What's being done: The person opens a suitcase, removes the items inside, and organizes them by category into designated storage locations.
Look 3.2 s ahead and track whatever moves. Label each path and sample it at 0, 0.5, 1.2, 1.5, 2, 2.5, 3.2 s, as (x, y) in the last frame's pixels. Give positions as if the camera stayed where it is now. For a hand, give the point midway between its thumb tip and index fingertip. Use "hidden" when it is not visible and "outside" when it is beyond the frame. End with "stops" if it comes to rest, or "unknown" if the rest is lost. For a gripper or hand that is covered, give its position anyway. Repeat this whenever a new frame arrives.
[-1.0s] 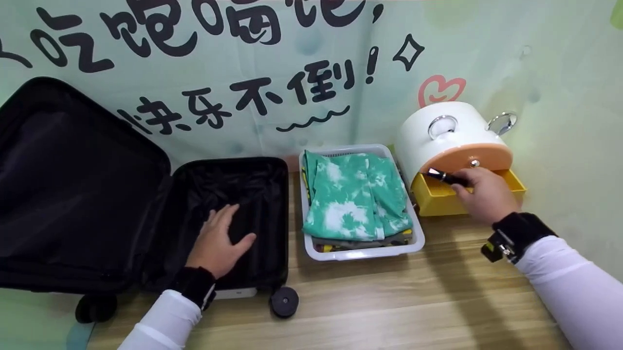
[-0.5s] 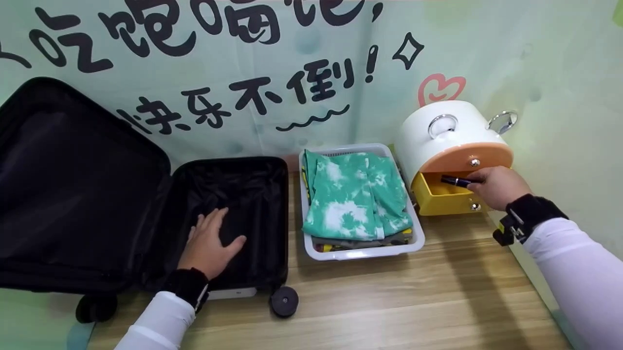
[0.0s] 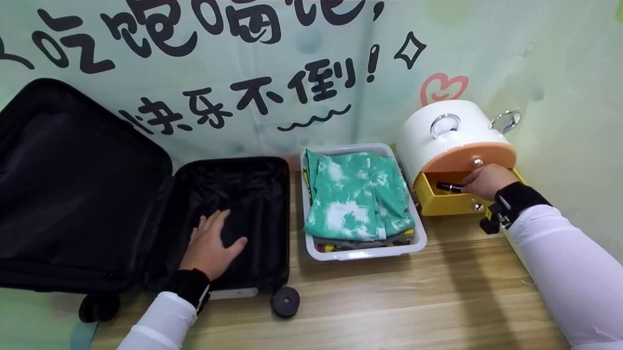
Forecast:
yellow organizer drawer: (469, 196) (469, 196) (469, 196) (470, 195) (466, 190) (462, 184) hidden
right hand: (461, 182) (461, 181) (467, 190) (459, 197) (451, 193) (444, 187) unknown

